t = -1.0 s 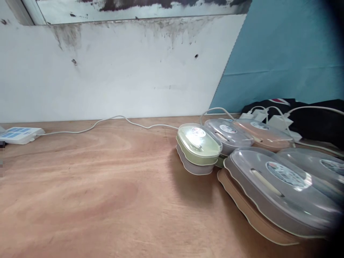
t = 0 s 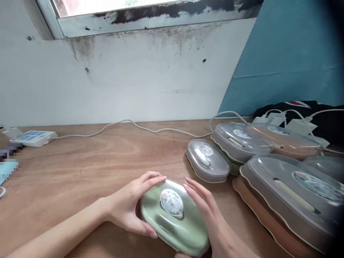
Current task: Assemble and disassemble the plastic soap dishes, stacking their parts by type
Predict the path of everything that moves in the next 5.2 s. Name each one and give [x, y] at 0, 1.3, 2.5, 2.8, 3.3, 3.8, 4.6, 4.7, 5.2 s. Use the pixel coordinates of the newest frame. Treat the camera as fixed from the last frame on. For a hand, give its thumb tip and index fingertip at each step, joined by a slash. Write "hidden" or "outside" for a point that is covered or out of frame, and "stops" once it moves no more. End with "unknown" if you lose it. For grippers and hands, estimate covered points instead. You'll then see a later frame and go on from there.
clear soap dish lid with sticker: [174, 210] [117, 162] stops
green slotted soap dish tray: [175, 221] [174, 190] [146, 161] stops
cream soap dish base: hidden [188, 235] [184, 188] [179, 167] [175, 157] stops
clear soap dish lid with sticker: [207, 156] [207, 156] [207, 156] [207, 156] [209, 158] [212, 183] [171, 217] [169, 211] [118, 156]
gray slotted soap dish tray: [208, 166] [208, 166] [208, 166] [208, 166] [213, 167] [213, 199] [176, 236] [172, 232] [168, 222]
left hand: [158, 242]/[169, 179] [164, 211]/[171, 189] [146, 180]/[152, 171] [146, 180]/[152, 172] [141, 175]/[155, 167] [140, 176]/[154, 168] [151, 257]/[179, 192] [152, 233]/[170, 177] [127, 159]/[117, 150]
right hand: [182, 243]/[184, 186] [192, 233]/[190, 190] [190, 210]/[187, 217] [189, 209]/[181, 206] [194, 192]/[193, 167] [196, 205]/[190, 184] [187, 239]/[188, 179] [188, 238]/[190, 176] [184, 243]/[170, 214]

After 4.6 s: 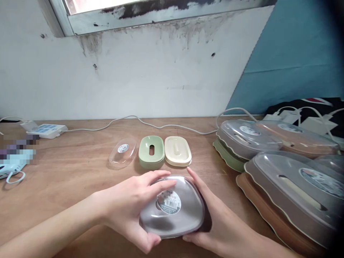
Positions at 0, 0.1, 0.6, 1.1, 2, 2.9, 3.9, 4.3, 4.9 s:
clear soap dish lid with sticker: [172, 203] [170, 195] [123, 149] stops
gray slotted soap dish tray: [175, 214] [171, 213] [168, 204] [176, 198] [172, 188] [150, 146] [148, 146] stops
cream soap dish base: hidden [168, 203] [166, 202] [166, 221] [177, 238] [173, 218] stops
left hand: [152, 238]/[180, 182] [153, 217]/[172, 168] [131, 152]/[123, 143] [152, 180]/[153, 151] [164, 198]/[173, 194] [150, 160]/[154, 151] [137, 161]/[152, 151] stops
right hand: [187, 226]/[190, 171] [187, 226]/[192, 169] [184, 230]/[171, 203] [183, 230]/[183, 208] [191, 227]/[185, 204] [187, 257]/[164, 204] stops

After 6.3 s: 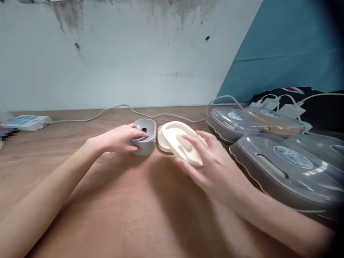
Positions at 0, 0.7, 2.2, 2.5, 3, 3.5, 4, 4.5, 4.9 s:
cream soap dish base: [182, 143] [169, 132] [191, 138] stops
clear soap dish lid with sticker: [284, 163] [284, 163] [184, 185] [152, 136] [116, 133] [120, 134] [120, 130] stops
gray slotted soap dish tray: [277, 176] [277, 176] [183, 196] [174, 187] [173, 186] [172, 186] [178, 184] [145, 123] [148, 126]
cream soap dish base: hidden hidden hidden [172, 185] [170, 184] [169, 184] [177, 210] [174, 192] [182, 184]
left hand: [138, 148]/[149, 140] [142, 147]/[149, 140] [170, 214]/[178, 155] [144, 163]/[142, 128] [122, 140]/[105, 129] [128, 144]/[113, 134] [165, 216]/[185, 168] [156, 122]/[140, 123] [161, 132]/[143, 124]
right hand: [179, 160]/[180, 139] [160, 143]/[167, 133] [190, 206]/[182, 166] [191, 209]/[192, 160] [190, 209]/[174, 183] [190, 211]/[173, 184] [189, 207]/[182, 173] [199, 221]/[170, 199] [198, 209]/[178, 182]

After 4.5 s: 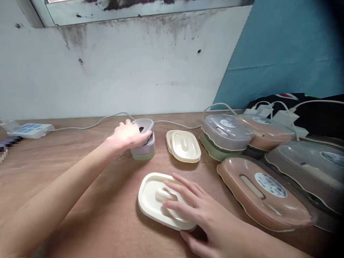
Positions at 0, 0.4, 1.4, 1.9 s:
cream soap dish base: [169, 141] [169, 141] [169, 141] [177, 154]
gray slotted soap dish tray: [141, 131] [144, 134] [134, 134] [132, 135]
cream soap dish base: [167, 201] [174, 193] [185, 140] [182, 139]
left hand: [151, 130]/[136, 131] [156, 140]/[140, 132] [143, 145]/[136, 139] [174, 141]/[172, 133]
right hand: [192, 233]/[163, 208] [190, 219]/[170, 190] [177, 158]/[180, 145] [184, 154]/[178, 143]

